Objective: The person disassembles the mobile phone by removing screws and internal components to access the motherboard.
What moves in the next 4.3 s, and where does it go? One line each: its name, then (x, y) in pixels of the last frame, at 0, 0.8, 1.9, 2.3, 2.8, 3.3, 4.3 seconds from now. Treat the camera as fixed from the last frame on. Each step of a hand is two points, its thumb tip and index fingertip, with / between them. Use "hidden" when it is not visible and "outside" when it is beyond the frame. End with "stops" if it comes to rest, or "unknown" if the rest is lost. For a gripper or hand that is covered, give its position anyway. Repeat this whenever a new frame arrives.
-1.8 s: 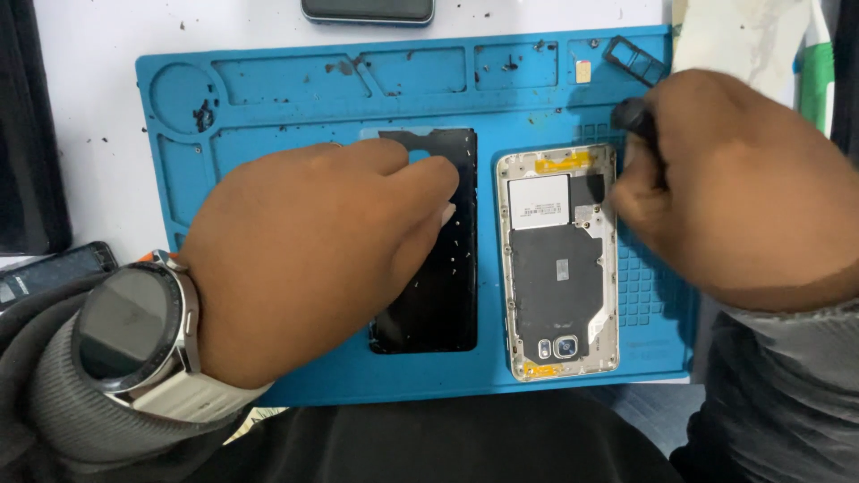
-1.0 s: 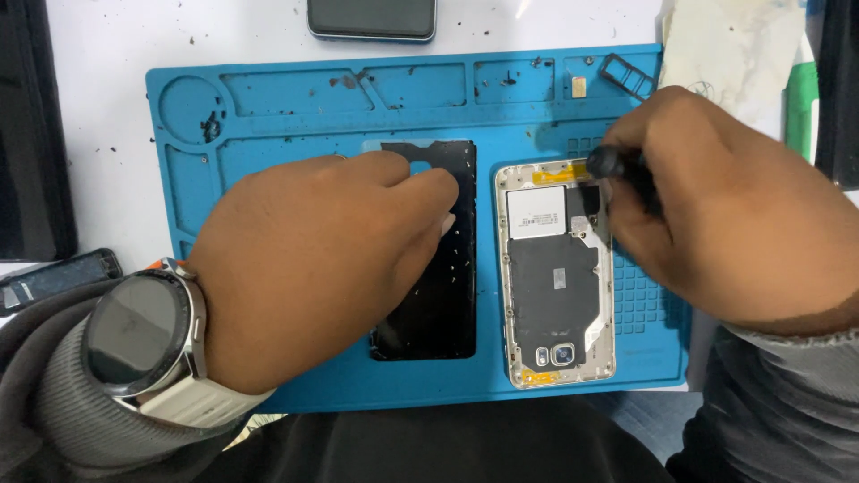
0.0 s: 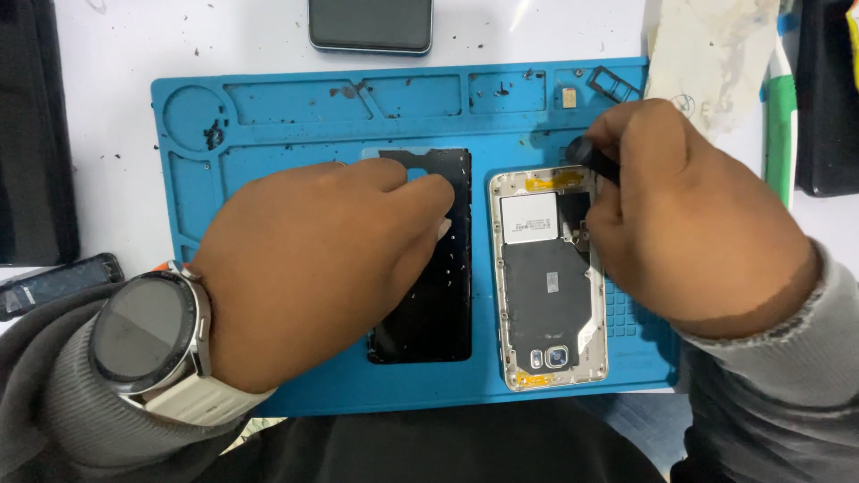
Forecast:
black and yellow precision screwdriver: (607, 168) (638, 182) (649, 170) (635, 182) (610, 194) (662, 199) (613, 188)
right hand: (605, 186)/(616, 138) (622, 201)/(627, 143) (624, 185)/(623, 142) (622, 186)/(614, 150) (625, 182)/(614, 178) (613, 206)/(619, 171) (610, 201)/(620, 155)

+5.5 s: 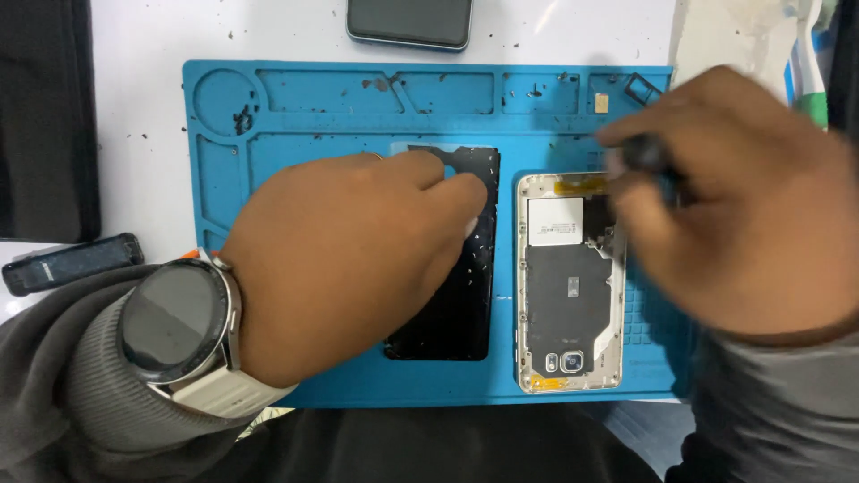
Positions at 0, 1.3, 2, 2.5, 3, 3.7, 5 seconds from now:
gold smartphone with back cover removed: (570, 282) (734, 98) (659, 119) (655, 113) (636, 124) (643, 124) (644, 127)
black and yellow precision screwdriver: (658, 168) (818, 220) (805, 152) (806, 150) (803, 163) (800, 167) (797, 174)
left hand: (441, 218)/(406, 245) (467, 194)/(459, 184) (517, 231)/(466, 248) (488, 183)/(424, 238) (469, 225)/(407, 250) (433, 211)/(410, 234) (424, 209)/(404, 240)
right hand: (624, 171)/(603, 140) outside/(848, 171) (772, 89)/(752, 42) (766, 92)/(730, 41) (751, 96)/(786, 99) (755, 90)/(789, 88) (756, 95)/(795, 92)

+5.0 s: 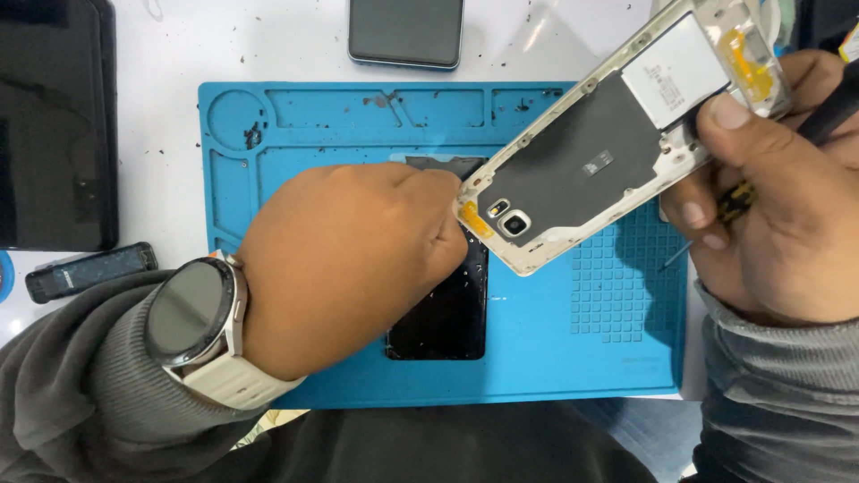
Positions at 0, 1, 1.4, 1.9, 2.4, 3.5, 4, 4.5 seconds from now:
left hand: (418, 217)/(400, 246) (435, 216)/(398, 253) (432, 215)/(407, 246) (430, 223)/(395, 253) (475, 243)/(404, 255) (461, 223)/(412, 263) (439, 238)/(392, 266) (466, 244)/(396, 265)
right hand: (718, 106)/(754, 103) (726, 109)/(762, 105) (740, 106)/(762, 106) (731, 106)/(760, 105) (709, 108)/(738, 108) (735, 106)/(764, 108) (718, 106)/(751, 101) (721, 108)/(747, 95)

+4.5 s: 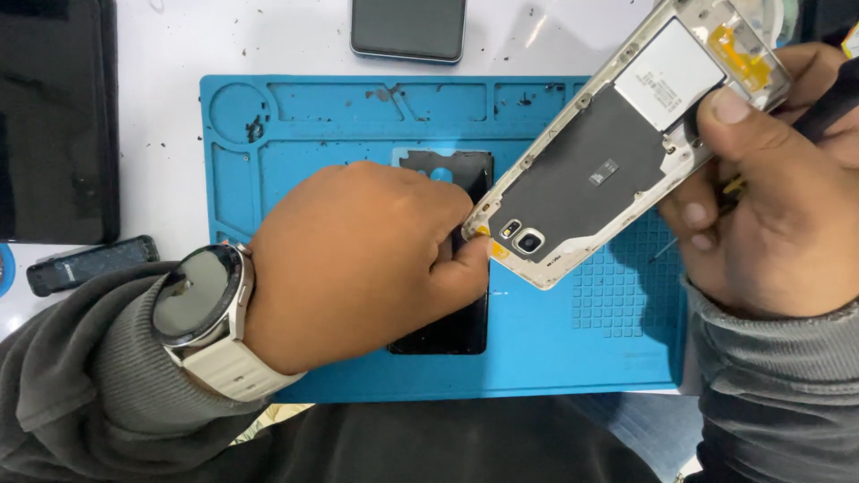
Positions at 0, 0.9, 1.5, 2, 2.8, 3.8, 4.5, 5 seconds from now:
gold smartphone with back cover removed: (623, 142) (625, 143) (639, 135) (636, 137) (649, 92) (622, 94) (609, 96) (631, 92)
black and yellow precision screwdriver: (752, 170) (749, 172) (764, 167) (758, 166) (748, 156) (710, 156) (706, 154) (729, 151)
left hand: (468, 241)/(397, 262) (431, 245)/(400, 267) (448, 228)/(421, 256) (446, 230)/(408, 256) (474, 175)/(491, 191) (461, 158)/(432, 230) (450, 171)/(420, 227) (433, 190)/(517, 174)
right hand: (725, 104)/(751, 91) (720, 105)/(755, 88) (741, 92)/(776, 102) (735, 94)/(760, 89) (749, 74)/(727, 38) (692, 82)/(712, 51) (684, 80)/(727, 110) (722, 74)/(747, 50)

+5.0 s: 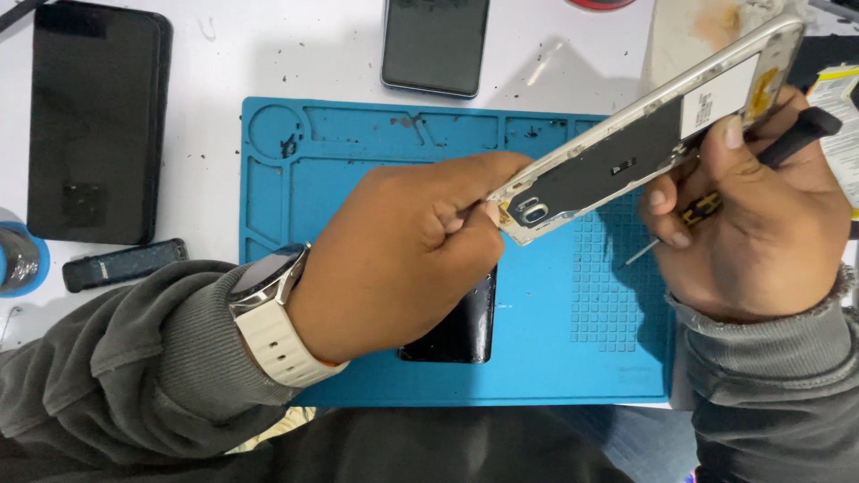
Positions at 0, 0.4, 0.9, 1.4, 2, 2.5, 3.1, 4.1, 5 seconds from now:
gold smartphone with back cover removed: (644, 137) (688, 155) (562, 134) (554, 137) (540, 147) (540, 152) (530, 145) (415, 33) (423, 43)
black and yellow precision screwdriver: (725, 190) (756, 228) (779, 213) (803, 214) (809, 216) (807, 215) (788, 208) (851, 169) (561, 320)
thin white stylus pen: hidden hidden hidden hidden hidden hidden hidden (672, 118) (466, 251)
left hand: (473, 213)/(546, 202) (473, 119)/(522, 73) (448, 117)/(453, 50) (442, 116)/(443, 51) (444, 111)/(449, 42) (447, 110)/(454, 39) (444, 107)/(444, 33) (312, 12)/outside outside
right hand: (719, 125)/(740, 107) (795, 197)/(831, 127) (698, 195)/(649, 109) (694, 179)/(654, 112) (688, 198)/(651, 156) (679, 208)/(641, 163) (673, 213)/(630, 172) (736, 163)/(725, 173) (520, 309)/(554, 326)

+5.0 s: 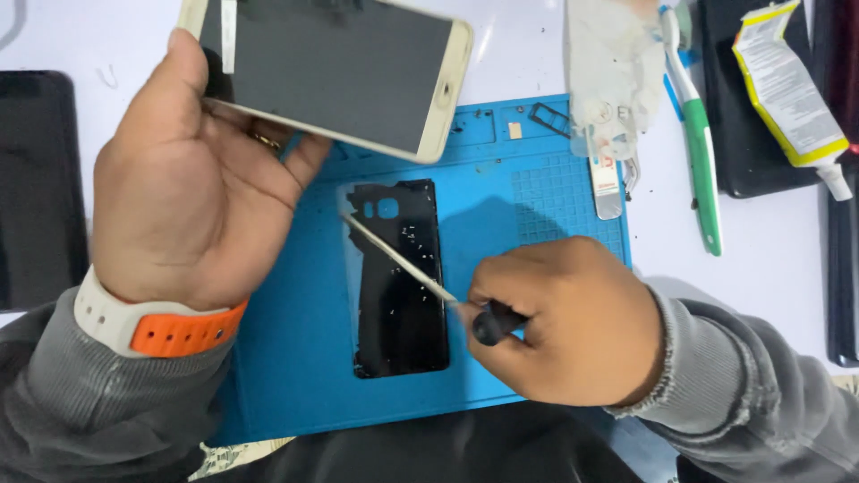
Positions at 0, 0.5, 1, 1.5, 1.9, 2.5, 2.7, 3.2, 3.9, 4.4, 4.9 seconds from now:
gold smartphone with back cover removed: (322, 64) (363, 186) (445, 311) (467, 216) (447, 226) (452, 224) (445, 211) (443, 199) (438, 191) (446, 201) (442, 190)
black and yellow precision screwdriver: (502, 323) (578, 186) (567, 142) stops
left hand: (175, 43)/(268, 13) (278, 69)/(353, 114) (470, 248)/(488, 285) (480, 282)/(434, 88) (421, 256)/(446, 123) (423, 236)/(442, 123) (405, 220)/(437, 122) (394, 200)/(428, 118) (411, 203)/(418, 104) (403, 213)/(434, 121) (412, 197)/(422, 105)
right hand: (473, 313)/(507, 326) (571, 200)/(559, 156) (534, 252)/(498, 172) (556, 271)/(588, 187) (584, 244)/(573, 218) (579, 220)/(567, 225) (571, 208)/(562, 235) (568, 186)/(557, 203) (569, 184)/(569, 140) (567, 188)/(571, 151) (594, 157)/(586, 125)

